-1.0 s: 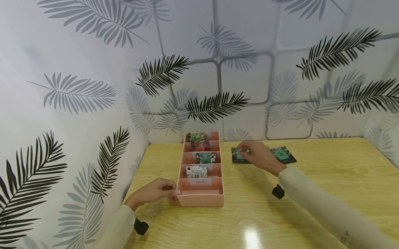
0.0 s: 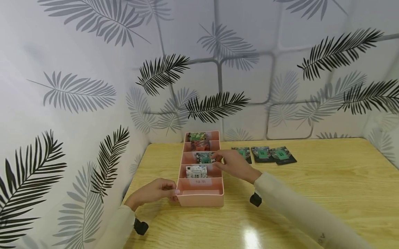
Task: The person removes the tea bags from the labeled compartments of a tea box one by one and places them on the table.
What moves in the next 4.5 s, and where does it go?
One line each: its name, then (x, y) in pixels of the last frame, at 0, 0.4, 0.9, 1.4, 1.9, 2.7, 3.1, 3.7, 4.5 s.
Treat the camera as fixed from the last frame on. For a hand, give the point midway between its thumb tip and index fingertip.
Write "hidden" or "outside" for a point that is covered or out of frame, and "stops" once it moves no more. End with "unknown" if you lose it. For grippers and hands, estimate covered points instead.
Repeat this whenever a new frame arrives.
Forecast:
white and black tea bag: (196, 172) (196, 172) (196, 172) (192, 172) (192, 174) (201, 170) (204, 163) (214, 159) (236, 157)
right hand: (213, 159) (207, 162) (205, 164) (200, 164) (199, 169) (205, 160) (210, 153) (220, 150) (242, 148)

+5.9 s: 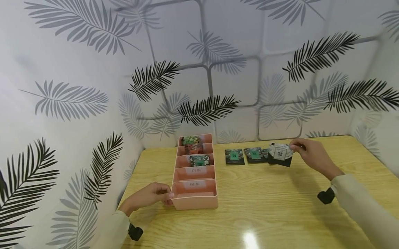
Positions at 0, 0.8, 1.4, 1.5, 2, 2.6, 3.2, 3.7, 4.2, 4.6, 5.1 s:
white and black tea bag: (280, 154) (300, 156) (300, 153) (299, 153) (293, 152) stops
right hand: (284, 145) (303, 146) (302, 145) (301, 144) (295, 144) (293, 145) (295, 144) (284, 140) (264, 139) (251, 139) (240, 141)

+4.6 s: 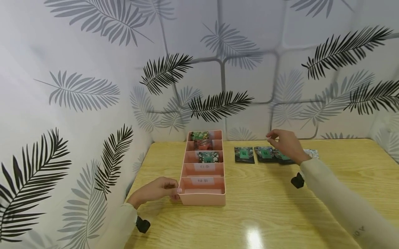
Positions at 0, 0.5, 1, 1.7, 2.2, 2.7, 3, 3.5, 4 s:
teal floral tea bag: (208, 158) (208, 158) (208, 158) (208, 158) (208, 158) (208, 158) (207, 157) (202, 157) (200, 160)
right hand: (263, 138) (251, 139) (242, 141) (227, 145) (218, 150) (216, 152) (213, 153) (211, 154) (208, 157)

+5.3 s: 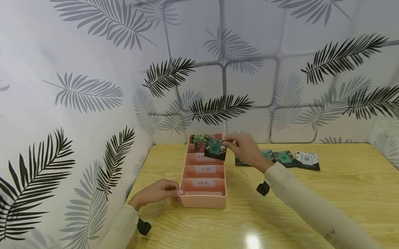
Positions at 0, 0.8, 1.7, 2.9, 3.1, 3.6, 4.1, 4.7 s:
teal floral tea bag: (215, 149) (231, 158) (242, 174) (247, 178) stops
right hand: (222, 142) (237, 151) (248, 164) (249, 166) (250, 167) (251, 166) (252, 163) (246, 155)

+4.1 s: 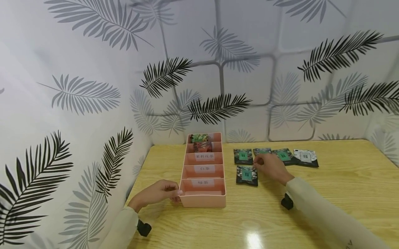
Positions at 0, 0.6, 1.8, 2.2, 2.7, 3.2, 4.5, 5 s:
red and black tea bag: (202, 147) (202, 147) (202, 147) (203, 146) (202, 146) (201, 147) (210, 142) (220, 139)
right hand: (251, 162) (245, 154) (215, 146) (209, 143) (209, 144) (208, 148) (215, 135) (226, 131)

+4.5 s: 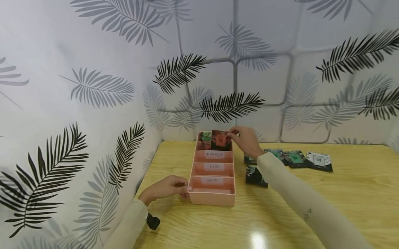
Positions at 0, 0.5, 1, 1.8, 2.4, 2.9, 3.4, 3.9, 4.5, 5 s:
red and black tea bag: (221, 140) (232, 137) (241, 142) (255, 152) (268, 158) (276, 166) (285, 175) (284, 178) stops
right hand: (226, 133) (238, 130) (247, 134) (260, 143) (273, 149) (281, 155) (287, 163) (285, 167) stops

